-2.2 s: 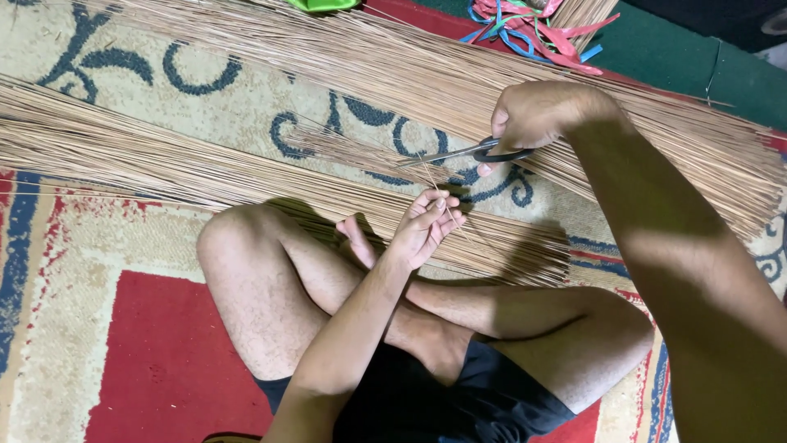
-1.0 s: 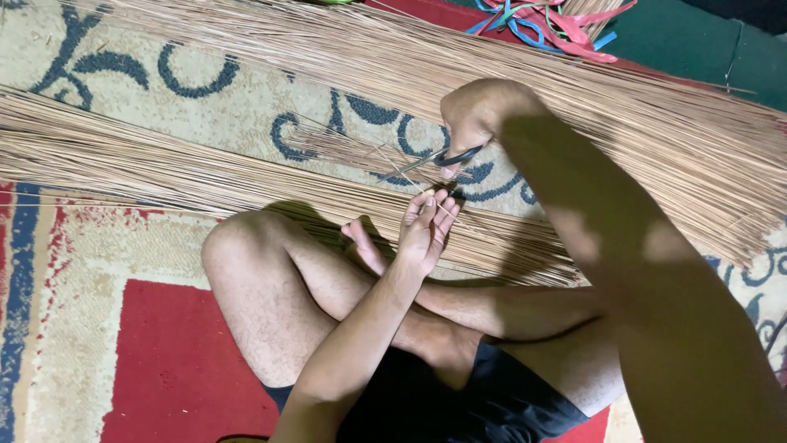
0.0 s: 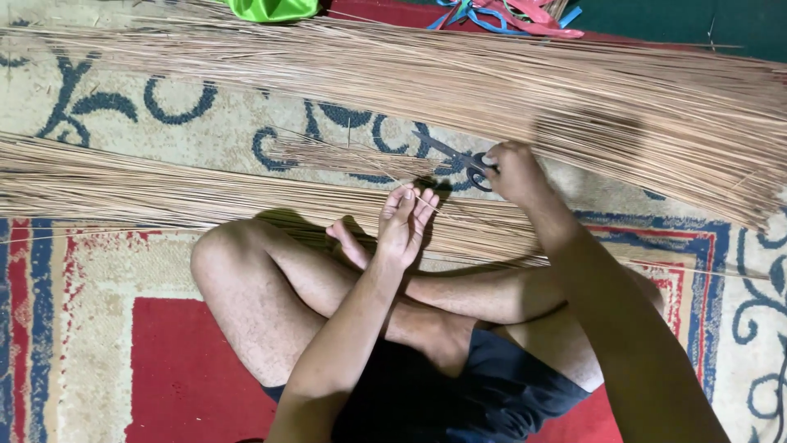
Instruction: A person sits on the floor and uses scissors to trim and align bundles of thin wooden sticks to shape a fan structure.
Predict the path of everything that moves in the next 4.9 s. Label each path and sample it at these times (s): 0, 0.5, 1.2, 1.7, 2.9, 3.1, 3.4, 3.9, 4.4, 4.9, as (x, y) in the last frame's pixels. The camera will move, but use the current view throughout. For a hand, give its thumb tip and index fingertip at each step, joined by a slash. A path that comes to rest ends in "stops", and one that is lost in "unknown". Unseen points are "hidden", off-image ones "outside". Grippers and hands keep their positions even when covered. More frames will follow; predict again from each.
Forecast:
thin wooden sticks: (588, 257) (563, 243) (530, 219) (451, 193) (343, 179) hidden hidden hidden hidden hidden
left hand: (407, 192)/(409, 184) (373, 166)/(371, 158) (380, 191)/(393, 180) (442, 216)/(447, 205) (399, 203)/(404, 198) (399, 202)/(403, 196) (409, 204)/(405, 199) (355, 136)/(341, 128) (351, 151)/(352, 142) (361, 146)/(363, 136)
right hand: (492, 174)/(490, 158) (488, 225)/(482, 223) (490, 222)/(485, 216) (477, 214)/(472, 212) (488, 215)/(480, 210) (488, 214)/(481, 211) (489, 218)/(481, 214) (476, 228)/(476, 218) (471, 227)/(474, 214) (448, 177)/(450, 165)

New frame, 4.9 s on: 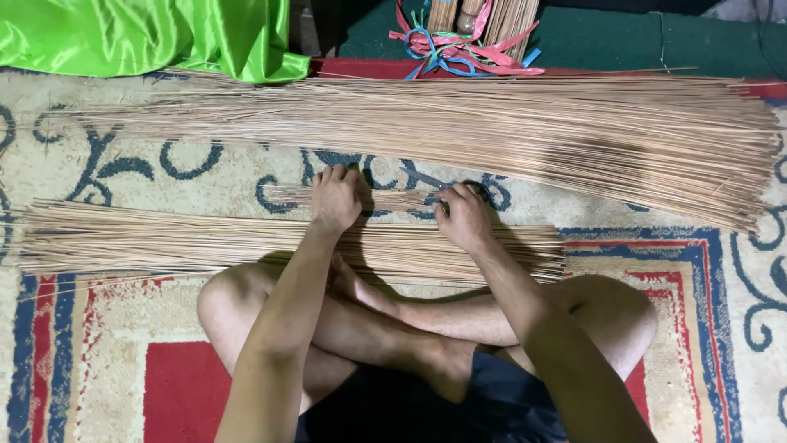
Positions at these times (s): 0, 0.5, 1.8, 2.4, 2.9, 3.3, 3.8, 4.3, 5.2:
thin wooden sticks: hidden hidden (413, 195) (442, 211) (434, 214) (378, 207) (334, 210) (324, 215) (317, 214)
left hand: (353, 193)/(354, 184) (360, 143)/(362, 138) (382, 197)/(377, 192) (360, 207)/(362, 204) (409, 220)/(412, 216) (359, 212)/(353, 205) (411, 215)/(414, 216) (412, 223)/(421, 223) (415, 224)/(418, 223)
right hand: (438, 210)/(438, 199) (430, 150)/(430, 139) (452, 198)/(454, 195) (502, 216)/(501, 212) (455, 220)/(453, 216) (489, 221)/(488, 216) (557, 226)/(550, 224) (564, 232)/(558, 223) (560, 238)/(556, 231)

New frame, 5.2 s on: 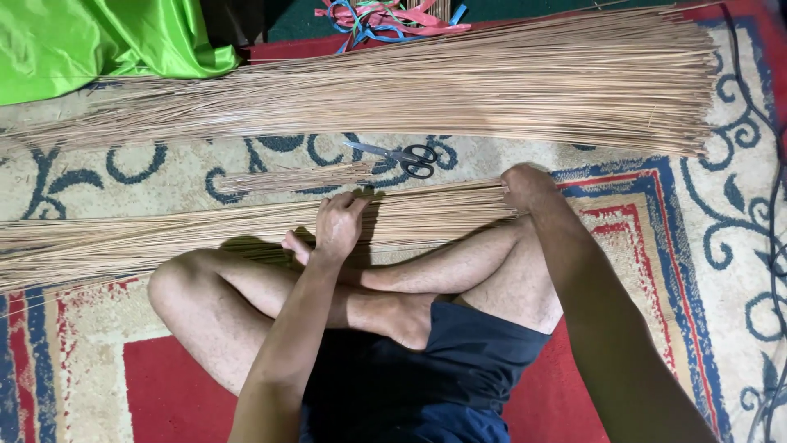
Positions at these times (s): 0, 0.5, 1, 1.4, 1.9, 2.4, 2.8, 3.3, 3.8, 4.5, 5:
thin wooden sticks: (264, 208) (271, 205) (254, 201) (259, 207) (260, 211) (261, 212) (255, 210) (278, 212) (321, 203) (405, 200) (482, 203)
left hand: (363, 203)/(366, 202) (356, 195)/(361, 195) (333, 190)/(339, 188) (336, 199)/(342, 195) (332, 201)/(341, 204) (334, 202)/(335, 213) (361, 206)/(366, 209) (379, 214)/(387, 215) (352, 207)/(358, 210) (339, 208)/(337, 215) (351, 206)/(353, 208)
right hand: (510, 197)/(506, 190) (523, 172)/(523, 164) (514, 154)/(520, 150) (522, 150)/(530, 145) (507, 154)/(525, 141) (510, 158)/(526, 146) (471, 174)/(478, 146) (426, 216)/(425, 217) (440, 208)/(440, 208) (470, 205)/(470, 208) (457, 211)/(453, 210)

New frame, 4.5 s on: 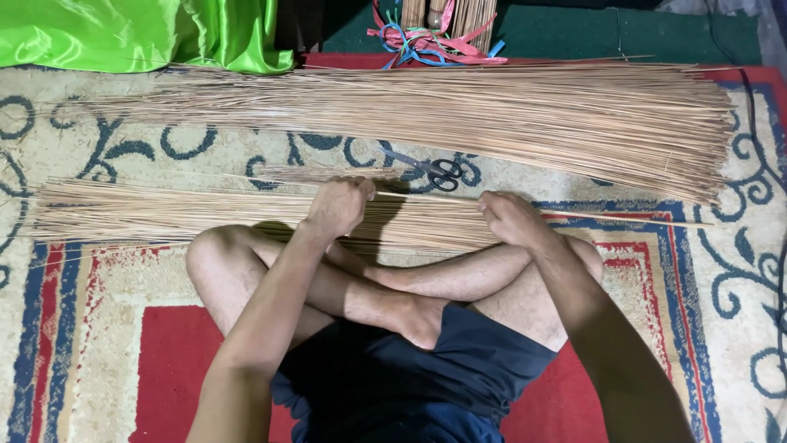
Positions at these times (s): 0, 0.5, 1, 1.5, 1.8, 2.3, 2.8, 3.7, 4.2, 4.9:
black-handled scissors: (424, 167) (424, 167) (424, 167) (424, 167) (424, 167) (422, 171) (431, 153) (389, 161) (372, 167) (379, 168)
thin wooden sticks: (424, 197) (498, 208) (515, 231) (509, 222) (508, 219) (496, 233) (479, 232) (469, 233) (458, 233) (459, 234)
left hand: (362, 197)/(359, 204) (373, 197)/(374, 199) (386, 209)/(385, 211) (369, 192)/(367, 179) (372, 185)/(374, 173) (373, 194)/(379, 182) (374, 192)/(380, 179) (377, 194)/(383, 181) stops
right hand: (486, 209)/(485, 212) (473, 213)/(469, 213) (408, 219)/(405, 222) (404, 196)/(400, 206) (405, 198)/(398, 206) (443, 185)/(444, 171) (426, 178)/(433, 173) (398, 178)/(421, 161) (386, 167)/(398, 158) (395, 160)/(404, 155)

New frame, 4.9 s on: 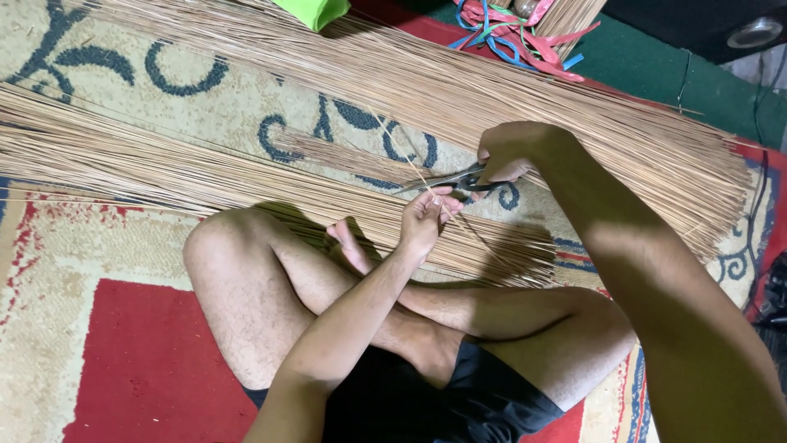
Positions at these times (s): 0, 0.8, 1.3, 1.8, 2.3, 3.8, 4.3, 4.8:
black-handled scissors: (456, 178) (443, 154) (486, 180) (529, 187) stops
thin wooden sticks: (509, 271) (532, 285) (549, 288) (577, 277) (590, 272) (368, 165) hidden hidden
left hand: (435, 198)/(447, 187) (426, 194)/(438, 184) (421, 197)/(432, 186) (399, 168)/(408, 156) (460, 195)/(476, 165) (384, 193)/(388, 186) (370, 186)/(375, 178) (374, 180)/(381, 167)
right hand: (489, 184)/(491, 176) (470, 176)/(477, 165) (497, 199)/(512, 194) (506, 240)/(500, 239) (493, 228)/(487, 223) (486, 220)/(484, 212) (484, 218)/(482, 215) (457, 201)/(462, 195)

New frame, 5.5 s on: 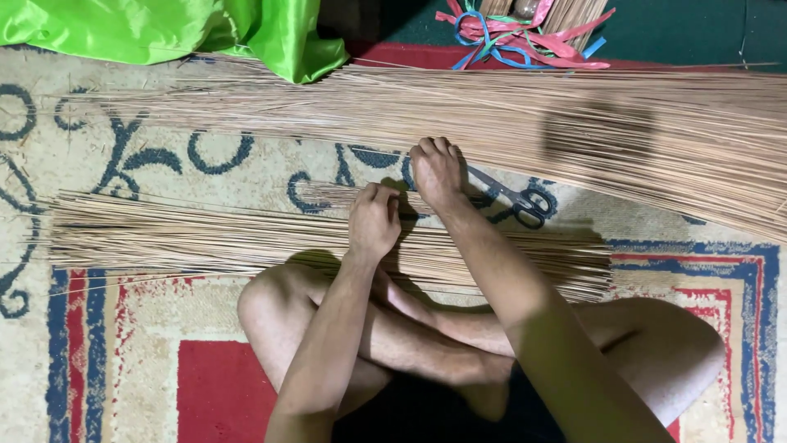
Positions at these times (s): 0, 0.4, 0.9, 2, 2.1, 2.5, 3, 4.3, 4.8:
thin wooden stick: hidden hidden (459, 159) (464, 200) (467, 201) (478, 213) (453, 201) (386, 205) (359, 202)
left hand: (394, 205)/(397, 199) (390, 204)/(394, 199) (396, 196)/(395, 189) (430, 204)/(436, 200) (416, 204)/(422, 201) (430, 217)/(437, 211) (394, 202)/(394, 201) (464, 222)/(473, 219) (465, 225)/(471, 222)
right hand: (413, 164)/(416, 160) (425, 175)/(428, 169) (465, 163)/(471, 153) (491, 209)/(489, 205) (511, 209)/(509, 208) (512, 221)/(508, 217) (532, 213)/(529, 207) (579, 240)/(572, 232) (580, 242)/(572, 238)

